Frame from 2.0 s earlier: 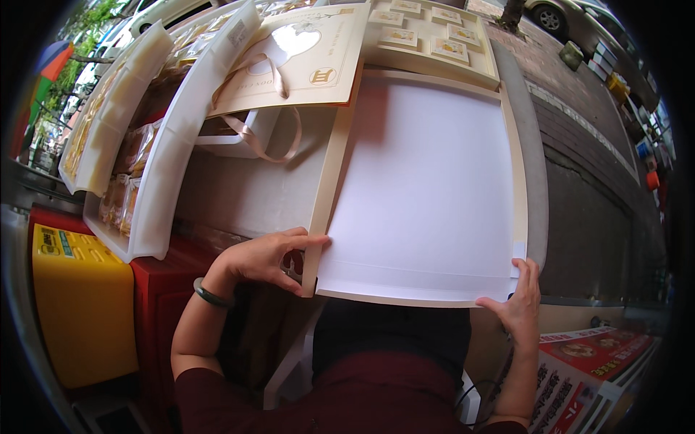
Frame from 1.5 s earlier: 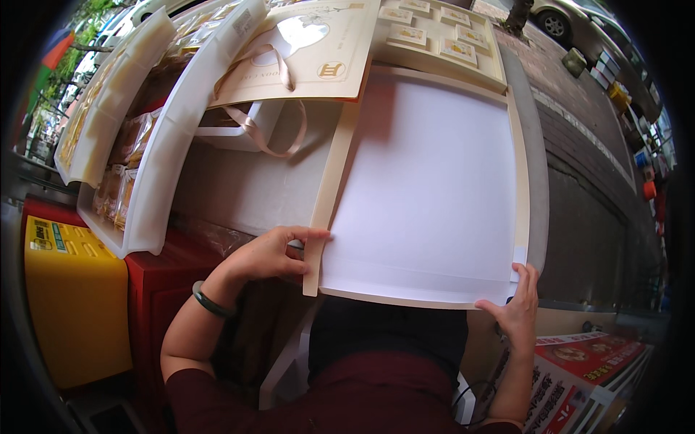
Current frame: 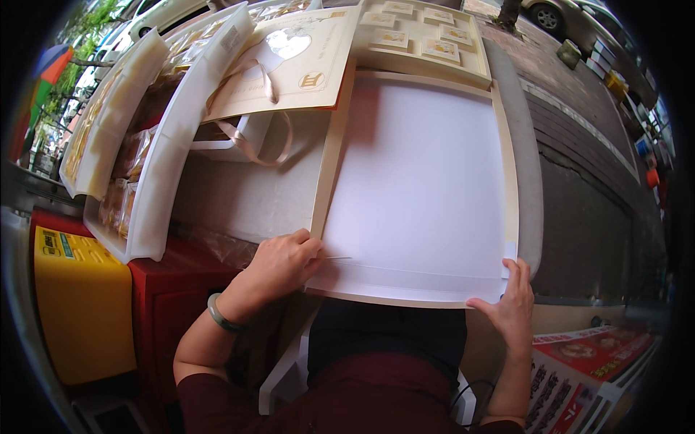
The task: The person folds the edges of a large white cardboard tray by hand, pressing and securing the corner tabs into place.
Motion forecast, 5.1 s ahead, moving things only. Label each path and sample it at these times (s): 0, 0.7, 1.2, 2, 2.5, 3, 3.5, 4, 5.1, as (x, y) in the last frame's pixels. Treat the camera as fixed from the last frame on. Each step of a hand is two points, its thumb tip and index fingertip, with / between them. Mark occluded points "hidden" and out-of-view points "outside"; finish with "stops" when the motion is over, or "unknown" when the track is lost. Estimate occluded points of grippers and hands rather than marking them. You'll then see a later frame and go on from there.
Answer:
left hand: (315, 260)/(317, 250) (302, 242)/(304, 246) (316, 232)/(315, 236) (289, 259)/(301, 251) (297, 254)/(301, 254) (309, 266)/(308, 255) (310, 248)/(312, 242) (305, 245)/(310, 232) (304, 248)/(305, 239)
right hand: (471, 302)/(508, 261) (469, 301)/(507, 259) (470, 301)/(507, 259) (470, 301)/(507, 260) (466, 301)/(502, 260) (497, 286)/(503, 264) (501, 281)/(504, 263) stops

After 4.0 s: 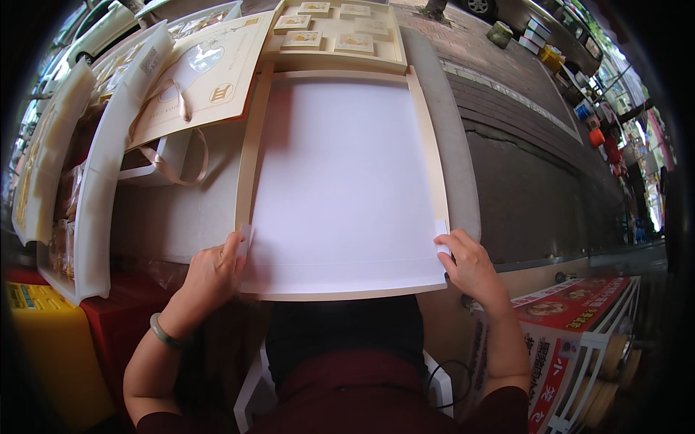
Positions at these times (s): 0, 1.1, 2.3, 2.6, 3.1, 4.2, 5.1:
left hand: (238, 258)/(240, 244) (238, 261)/(237, 252) (238, 259)/(237, 251) (237, 259)/(238, 248) (238, 258)/(238, 247) (237, 258)/(236, 250) (230, 269)/(240, 253)
right hand: (441, 256)/(440, 240) (442, 257)/(443, 240) (440, 257)/(440, 253) (447, 259)/(442, 253) (442, 242)/(444, 224) (450, 272)/(437, 252) (443, 269)/(441, 253)

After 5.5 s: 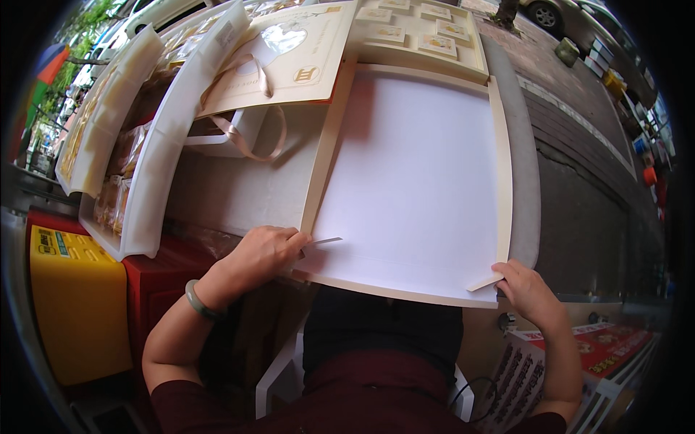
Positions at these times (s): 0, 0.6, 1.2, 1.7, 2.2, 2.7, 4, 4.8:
left hand: (294, 253)/(304, 240) (293, 253)/(299, 247) (289, 249)/(295, 245) (292, 249)/(297, 245) (295, 250)/(302, 244) (299, 259)/(300, 250) (309, 263)/(309, 248) (312, 258)/(313, 240)

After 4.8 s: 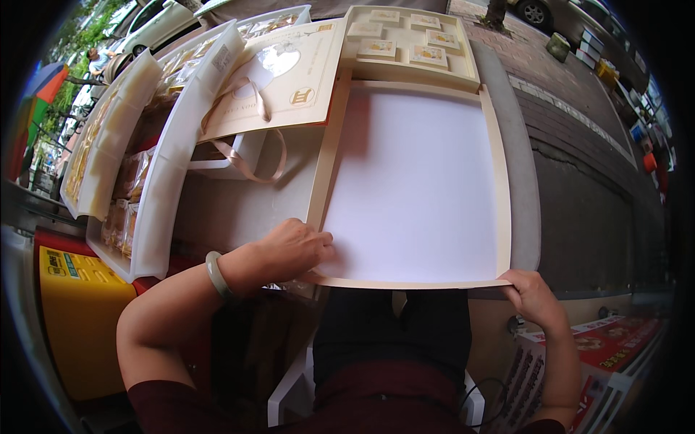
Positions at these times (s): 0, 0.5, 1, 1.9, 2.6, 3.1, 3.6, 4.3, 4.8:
left hand: (318, 275)/(318, 258) (311, 272)/(315, 260) (310, 262)/(309, 262) (305, 261)/(307, 260) (299, 273)/(296, 269) (298, 276)/(305, 270) (305, 278)/(303, 271) (307, 270)/(306, 262) (313, 263)/(307, 258)

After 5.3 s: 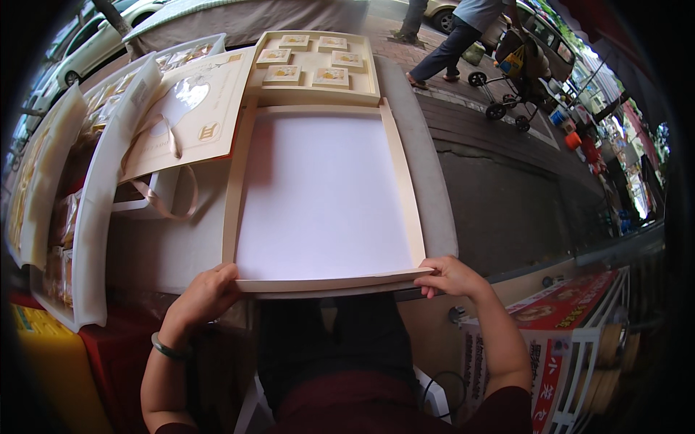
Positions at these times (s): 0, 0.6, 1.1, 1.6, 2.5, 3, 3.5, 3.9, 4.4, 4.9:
left hand: (237, 294)/(232, 284) (256, 288)/(233, 287) (254, 286)/(231, 286) (255, 287)/(229, 288) (257, 280)/(235, 282) (250, 272)/(238, 276) (253, 273)/(240, 273) (256, 280)/(239, 283) (239, 298)/(248, 280) (245, 293)/(246, 287)
right hand: (414, 281)/(417, 283) (413, 271)/(416, 283) (413, 268)/(418, 283) (412, 267)/(416, 273) (409, 267)/(412, 267) (405, 263)/(409, 272) (407, 263)/(413, 271) (407, 263)/(413, 271) (406, 263)/(412, 271) (406, 262)/(406, 263)

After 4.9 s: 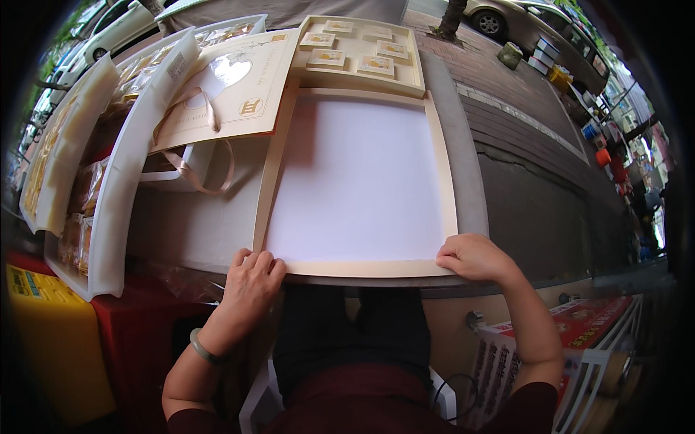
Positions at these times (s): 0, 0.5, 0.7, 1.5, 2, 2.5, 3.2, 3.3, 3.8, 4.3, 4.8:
left hand: (273, 275)/(275, 269) (274, 277)/(276, 266) (273, 276)/(275, 267) (279, 273)/(281, 266) (278, 275)/(277, 253) (271, 266)/(267, 255) (277, 273)/(275, 256) (274, 273)/(274, 256) (270, 272)/(271, 261) (262, 274)/(253, 258) (262, 270)/(255, 250)
right hand: (439, 260)/(438, 261) (414, 261)/(416, 265) (404, 265)/(410, 270) (401, 265)/(408, 272) (295, 260)/(296, 256) (272, 265)/(270, 240) (287, 268)/(275, 248) (287, 269)/(276, 249) (283, 273)/(273, 248) (279, 274)/(266, 255) (266, 274)/(260, 256)

